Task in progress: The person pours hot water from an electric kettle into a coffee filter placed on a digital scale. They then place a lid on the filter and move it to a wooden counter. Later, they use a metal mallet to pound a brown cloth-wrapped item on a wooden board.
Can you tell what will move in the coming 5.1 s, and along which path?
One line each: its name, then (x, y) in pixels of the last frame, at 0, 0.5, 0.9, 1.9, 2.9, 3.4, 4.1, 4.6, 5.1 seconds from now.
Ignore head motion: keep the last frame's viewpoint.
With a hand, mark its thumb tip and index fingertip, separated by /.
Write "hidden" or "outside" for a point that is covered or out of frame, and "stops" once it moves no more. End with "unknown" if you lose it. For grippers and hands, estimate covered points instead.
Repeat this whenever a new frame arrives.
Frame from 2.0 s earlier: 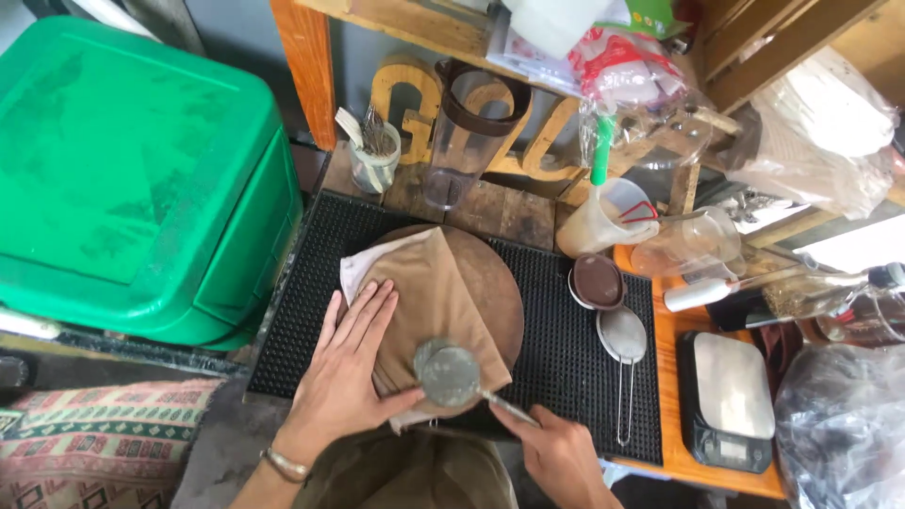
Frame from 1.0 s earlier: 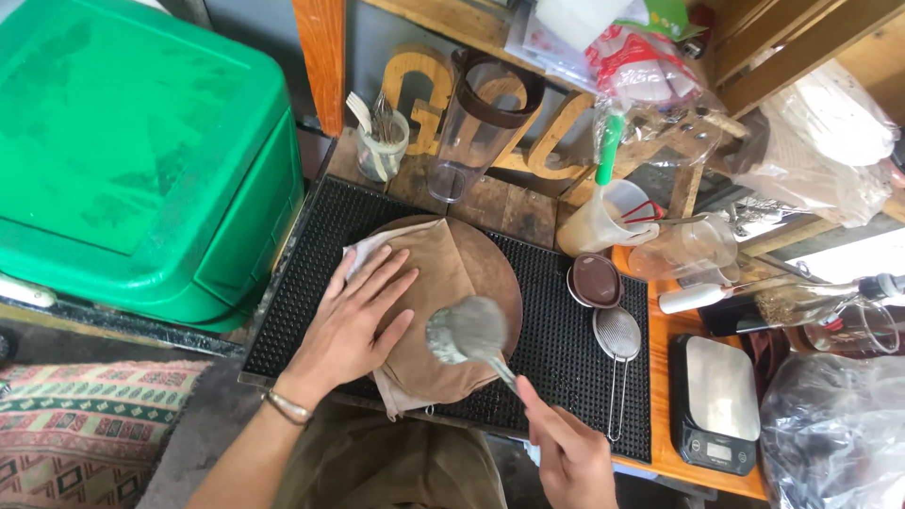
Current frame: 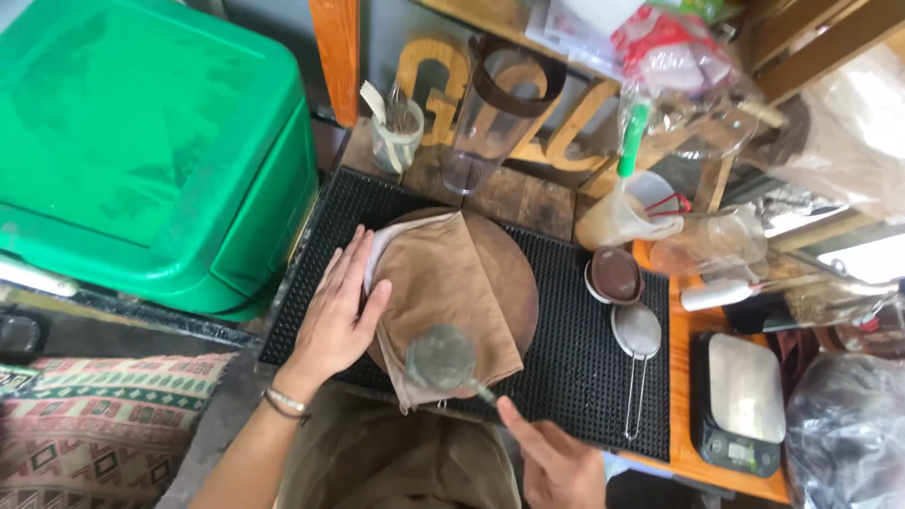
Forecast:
metal mallet: (452, 368) (437, 357) (448, 380) (483, 390) (497, 375) (532, 373) (519, 358) (530, 333) (527, 311)
left hand: (385, 288)/(370, 234) (377, 291)/(375, 238) (392, 295)/(395, 245) (395, 297)/(399, 245) (430, 395)/(444, 369) (458, 416)/(466, 382) (464, 422)/(467, 385) (456, 424)/(467, 386) (455, 429)/(470, 385)
right hand: (540, 434)/(506, 404) (521, 434)/(485, 398) (526, 448)/(496, 421) (561, 465)/(534, 439) (569, 452)/(542, 420) (587, 447)/(578, 429) (565, 431)/(565, 402) (569, 406)/(569, 414) (582, 383)/(572, 371)

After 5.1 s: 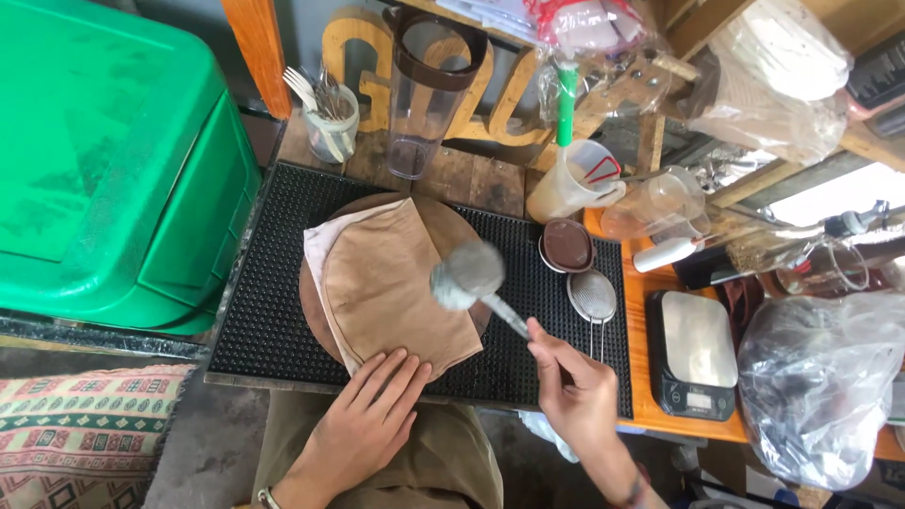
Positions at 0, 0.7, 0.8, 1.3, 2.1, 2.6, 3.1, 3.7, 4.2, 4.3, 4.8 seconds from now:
metal mallet: (479, 287) (471, 273) (460, 274) (467, 243) (436, 230) (415, 218) (397, 206) (391, 234) (380, 233) (374, 244) (359, 258)
left hand: (417, 412)/(428, 366) (441, 395)/(433, 330) (443, 395)/(433, 329) (442, 395)/(434, 330) (442, 400)/(432, 331) (426, 389)/(416, 328) (461, 301)/(463, 258) (445, 399)/(435, 331) (348, 346)/(337, 309) (308, 310)/(284, 269) (294, 320)/(293, 276)
right hand: (537, 352)/(528, 342) (517, 337)/(505, 332) (510, 333)/(505, 332) (508, 312)/(499, 304) (494, 282)/(481, 271) (455, 309)/(446, 274) (455, 302)/(445, 269) (459, 297)/(439, 282) (448, 292)/(432, 273) (441, 303)/(428, 302) (451, 320)/(420, 307)

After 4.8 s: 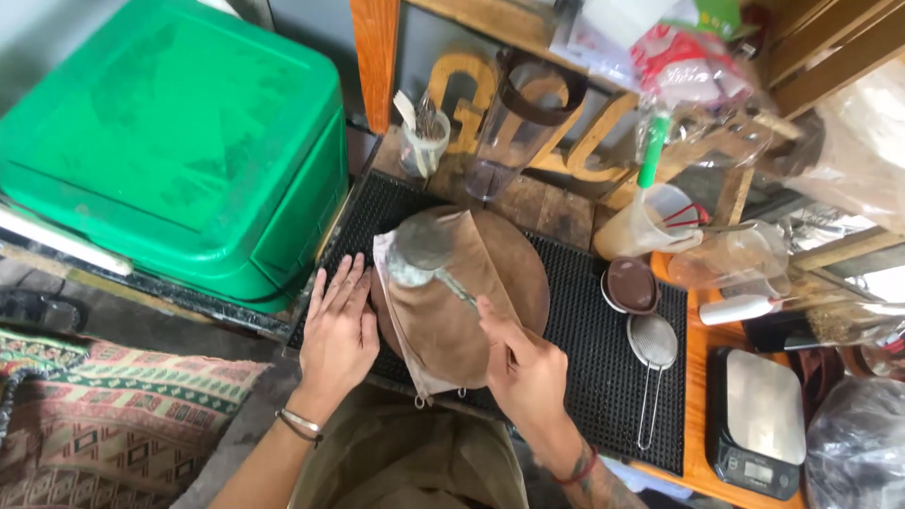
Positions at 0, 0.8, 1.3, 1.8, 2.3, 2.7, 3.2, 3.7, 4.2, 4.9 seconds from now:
metal mallet: (433, 263) (431, 312) (463, 325) (442, 347) (479, 370) (478, 371) (506, 375) (511, 368) (547, 347) (572, 361)
left hand: (365, 312)/(370, 271) (365, 319)/(366, 271) (361, 318)/(365, 271) (363, 321)/(364, 269) (362, 323)/(364, 269) (363, 321)/(365, 269) (366, 314)/(367, 252) (418, 326)/(413, 271) (486, 314)/(489, 262) (468, 225)/(466, 204)
right hand: (509, 334)/(483, 317) (494, 373)/(475, 350) (516, 401)/(511, 375) (512, 411)/(493, 386) (532, 440)/(524, 419) (536, 441)/(527, 415) (569, 456)/(552, 431) (571, 442)/(559, 418) (583, 426)/(591, 403) (599, 438)/(607, 416)

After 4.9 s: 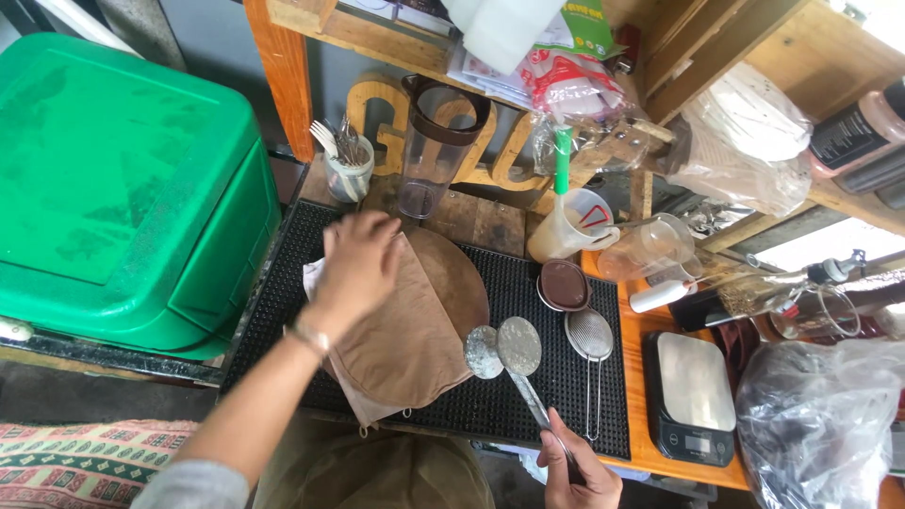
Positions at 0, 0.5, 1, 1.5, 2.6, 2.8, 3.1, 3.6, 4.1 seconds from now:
metal mallet: (513, 365) (538, 381) (520, 379) (458, 366) (504, 325) (476, 352) (487, 342) (482, 316) (470, 292)
brown cloth bag: (390, 328) (392, 325) (394, 323) (380, 305) stops
left hand: (401, 245)/(397, 224) (410, 223)/(403, 229) (407, 218)/(403, 221) (380, 325)/(382, 277) (442, 424)/(439, 369) (437, 422)/(437, 370) (436, 425)/(438, 371) (440, 429)/(438, 370) (400, 370)/(329, 267)
right hand: (545, 437)/(550, 413) (568, 456)/(574, 432) (550, 450)/(557, 429) (511, 427)/(500, 407) (545, 399)/(545, 368) (524, 407)/(513, 379) (528, 405)/(523, 373) (531, 373)/(536, 391) (515, 347)/(523, 369)

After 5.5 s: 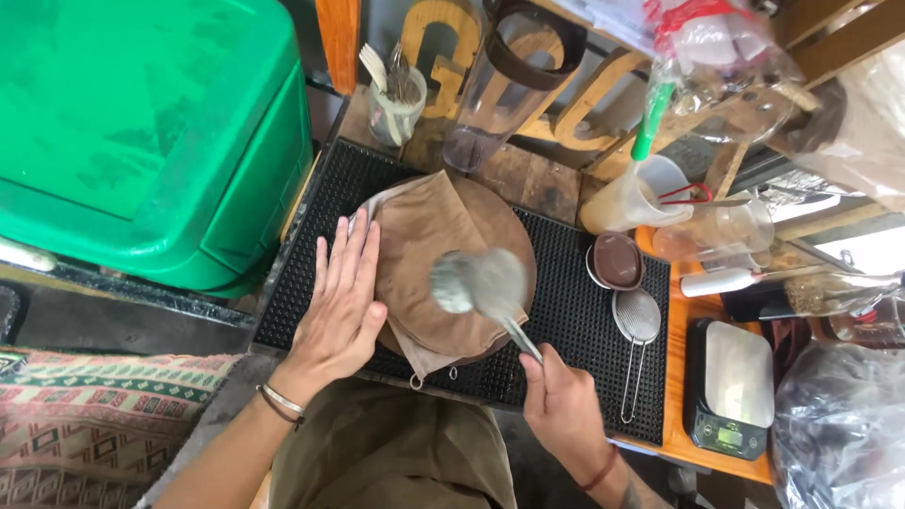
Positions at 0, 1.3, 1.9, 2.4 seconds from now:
metal mallet: (492, 297) (488, 325) (497, 315) (540, 298)
left hand: (386, 309)/(373, 225) (395, 313)/(390, 234) (402, 313)/(392, 235) (410, 308)/(394, 234)
right hand: (527, 361)/(537, 377) (536, 396)/(550, 414) (538, 378)/(556, 391) (567, 369)/(576, 379)

